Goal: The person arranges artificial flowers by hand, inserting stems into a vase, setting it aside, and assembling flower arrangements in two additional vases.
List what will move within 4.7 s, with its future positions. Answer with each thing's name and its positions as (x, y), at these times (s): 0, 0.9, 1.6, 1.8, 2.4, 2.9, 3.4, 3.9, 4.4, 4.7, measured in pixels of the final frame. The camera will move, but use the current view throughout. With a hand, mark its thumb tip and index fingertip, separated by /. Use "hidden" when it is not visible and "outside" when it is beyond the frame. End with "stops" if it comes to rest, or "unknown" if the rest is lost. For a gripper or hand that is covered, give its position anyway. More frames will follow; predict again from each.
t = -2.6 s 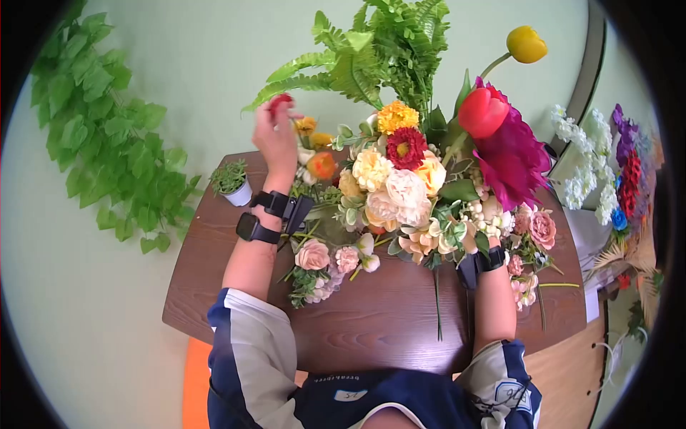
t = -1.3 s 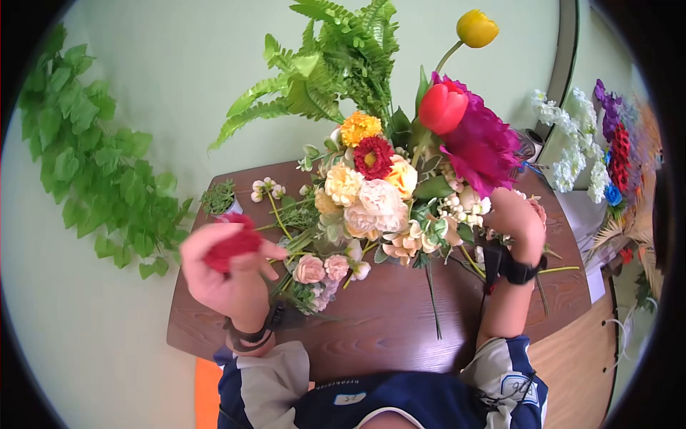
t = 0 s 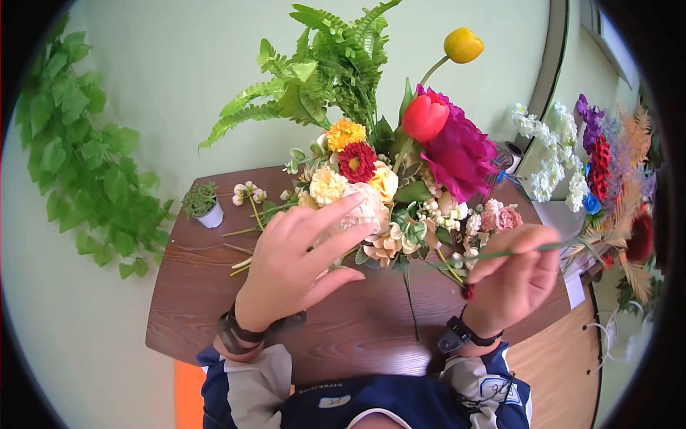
dark red daisy stem: (640, 238) (602, 75) (527, 30) (554, 68) (496, 153) (505, 143) (478, 131) (472, 192) (468, 159) (431, 155)
left hand: (354, 275)/(364, 228) (342, 253)/(353, 232) (346, 256)/(358, 232) stops
right hand: (526, 253)/(513, 243) (482, 128)/(477, 134) (421, 154)/(421, 163) (422, 164)/(429, 172) (418, 185)/(417, 180) (449, 161)/(442, 155) (433, 164)/(422, 162) (432, 196)/(422, 167) (433, 179)/(433, 168) (422, 180)/(419, 170)

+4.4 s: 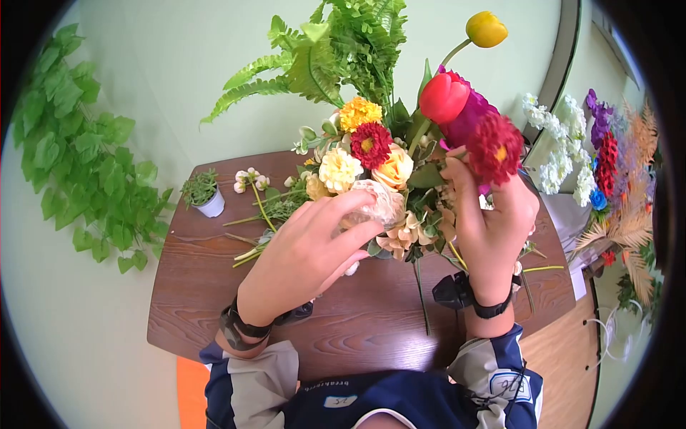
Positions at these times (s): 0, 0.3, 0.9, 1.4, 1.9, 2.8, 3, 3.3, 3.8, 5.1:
dark red daisy stem: (494, 149) (453, 142) (450, 165) (434, 163) (437, 168) (432, 168) (432, 168) (432, 168) (435, 165) (503, 164)
vase with mixed flower bouquet: (396, 172) (396, 172) (396, 172) (396, 172) (396, 172) (396, 172) (396, 172) (396, 172) (400, 174) (456, 171)
right hand: (460, 168)/(461, 157) (445, 169)/(444, 158) (460, 173)/(459, 135) (448, 172)/(439, 144) (456, 183)/(452, 160) (474, 236)/(483, 225) (458, 252)/(472, 240) (460, 243)/(471, 235) (442, 219)/(439, 199) (477, 228)/(473, 218)

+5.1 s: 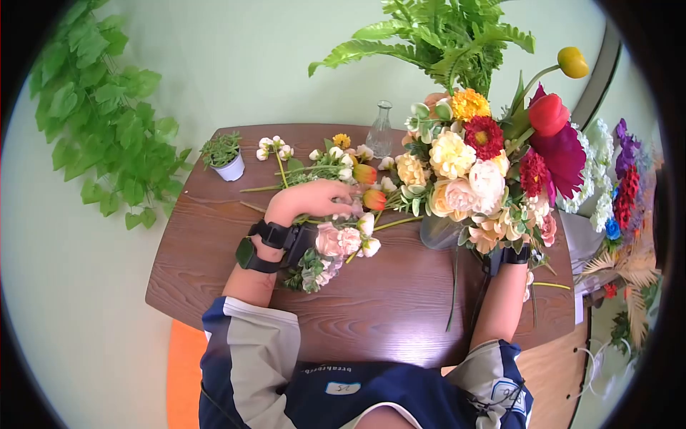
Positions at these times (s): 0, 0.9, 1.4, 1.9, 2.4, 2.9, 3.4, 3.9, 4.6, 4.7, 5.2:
dark red daisy stem: (533, 172) (534, 175) (529, 178) (524, 184) (500, 203) (492, 212) (483, 211) (478, 211) (451, 206) stops
orange tulip with drooping petal: (373, 199) (296, 102) (301, 117) (284, 145) (282, 166) (244, 80) (260, 110) (263, 109) hidden hidden outside
vase with mixed flower bouquet: (488, 169) (486, 170) (483, 173) (476, 178) (455, 188) (444, 195) (439, 192) (434, 192) (417, 186) stops
left hand: (348, 212)/(351, 205) (265, 125)/(270, 114) (285, 142)/(289, 127) (277, 170)/(289, 157) (270, 187)/(281, 184) (255, 127)/(253, 107) (264, 120)/(265, 112) (291, 170)/(297, 167) (110, 213)/(94, 144) (214, 54)/(203, 21) (436, 62)/(421, 49)
right hand: (499, 231)/(496, 220) (506, 231)/(503, 220) (501, 226)/(499, 214) (502, 234)/(500, 220) (495, 233)/(493, 219) (484, 238)/(484, 222) (485, 229)/(486, 212) (484, 229)/(485, 212) (475, 204)/(477, 186) (476, 208)/(478, 189) (473, 203)/(475, 184)

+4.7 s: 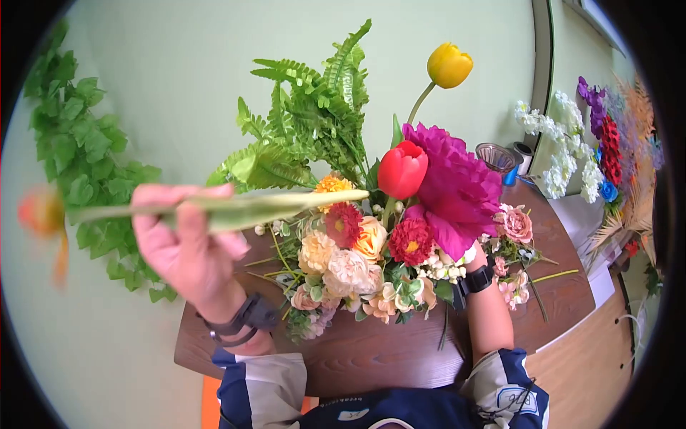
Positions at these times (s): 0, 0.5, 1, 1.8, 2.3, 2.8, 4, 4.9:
dark red daisy stem: (411, 241) (410, 244) (416, 241) (418, 243) (420, 244) (419, 246) (426, 242) (417, 190)
orange tulip with drooping petal: (42, 212) (250, 28) (307, 47) (296, 55) (318, 63) (354, 99) (385, 118) (408, 87)
vase with mixed flower bouquet: (377, 231) (378, 232) (381, 234) (382, 236) (383, 237) (385, 240) (388, 237) (413, 192)
left hand: (179, 212)/(171, 194) (320, 146)/(307, 140) (348, 170)/(337, 164) (349, 173)/(336, 169) (356, 190)/(340, 185) (352, 173)/(348, 171) (269, 244)/(263, 238) (300, 254)/(296, 247)
right hand: (436, 234)/(434, 217) (430, 231)/(428, 213) (434, 238)/(430, 220) (431, 236)/(427, 218) (431, 241)/(428, 223) (431, 242)/(427, 223) (427, 248)/(421, 230) (448, 251)/(440, 234)

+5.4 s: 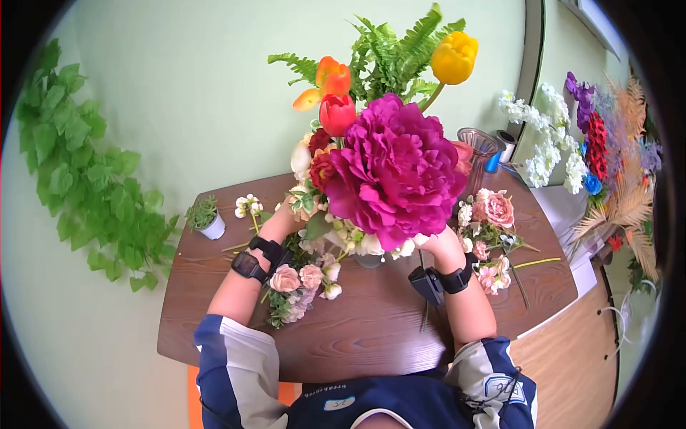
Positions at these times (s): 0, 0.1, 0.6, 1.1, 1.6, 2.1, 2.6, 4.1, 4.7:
dark red daisy stem: (323, 169) (322, 168) (324, 174) (327, 184) (342, 197) (354, 203) (405, 236) (399, 238) (397, 240)
orange tulip with drooping petal: (331, 78) (333, 76) (325, 78) (315, 84) (316, 98) (324, 89) (365, 110) (357, 106) (352, 111)
orange tulip: (260, 189) (247, 183) (174, 149) (69, 49) (399, 2) (325, 9) (305, 26) (339, 21) (347, 31)
vase with mixed flower bouquet: (375, 177) (375, 176) (376, 177) (369, 182) (367, 186) (360, 194) (367, 218) (361, 220) (361, 222)
left hand: (316, 212)/(322, 201) (315, 210)/(320, 199) (175, 161)/(192, 157) (88, 55)/(102, 72) (364, 6)/(379, 21) (334, 62)/(321, 67) (309, 40)/(309, 53) (324, 87)/(326, 84) (322, 113)/(336, 101)
right hand: (391, 226)/(379, 204) (387, 229)/(378, 201) (386, 231)/(379, 200) (371, 212)/(362, 183) (365, 213)/(353, 186) (367, 208)/(356, 183) (375, 213)/(365, 191) (368, 176)/(364, 160) (375, 162)/(374, 148)

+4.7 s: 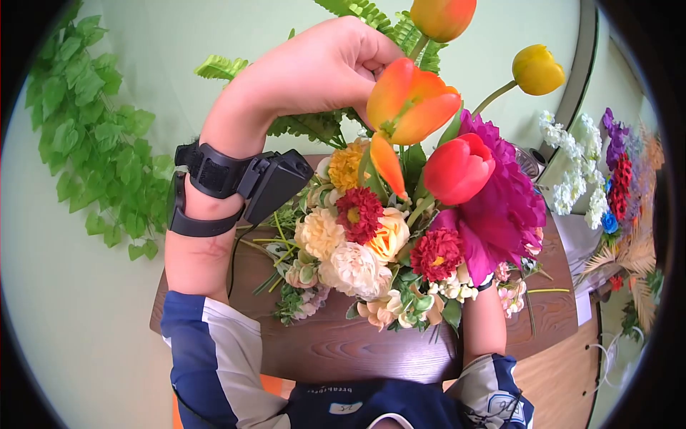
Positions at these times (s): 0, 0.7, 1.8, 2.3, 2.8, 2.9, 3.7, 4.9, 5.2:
dark red daisy stem: (436, 253) (431, 250) (429, 248) (432, 250) (429, 249) (427, 250) (411, 249) (361, 238) (364, 238)
orange tulip with drooping petal: (412, 103) (395, 111) (399, 107) (410, 111) (412, 120) (390, 117) (368, 120) (294, 109) (300, 106)
orange tulip: (443, 15) (489, 27) (498, 34) (453, 15) (489, 70) (493, 71) (490, 89) (447, 80) (411, 75)
vase with mixed flower bouquet: (401, 227) (397, 226) (394, 224) (394, 228) (395, 229) (393, 228) (391, 224) (372, 212) (377, 213)
left hand: (400, 100)/(413, 90) (405, 145)/(402, 139) (417, 180)/(422, 147) (412, 181)/(433, 145) (409, 196)/(429, 163) (413, 196)/(430, 160) (404, 169)/(405, 146) (394, 150)/(403, 133) (343, 95)/(356, 94)
right hand: (428, 164)/(428, 149) (432, 126)/(433, 115) (440, 110)/(441, 107) (440, 101)/(440, 101) (440, 91)/(440, 94) (442, 85)/(441, 89) (461, 76)/(458, 84) (409, 95)/(391, 80) (406, 151)/(391, 129)

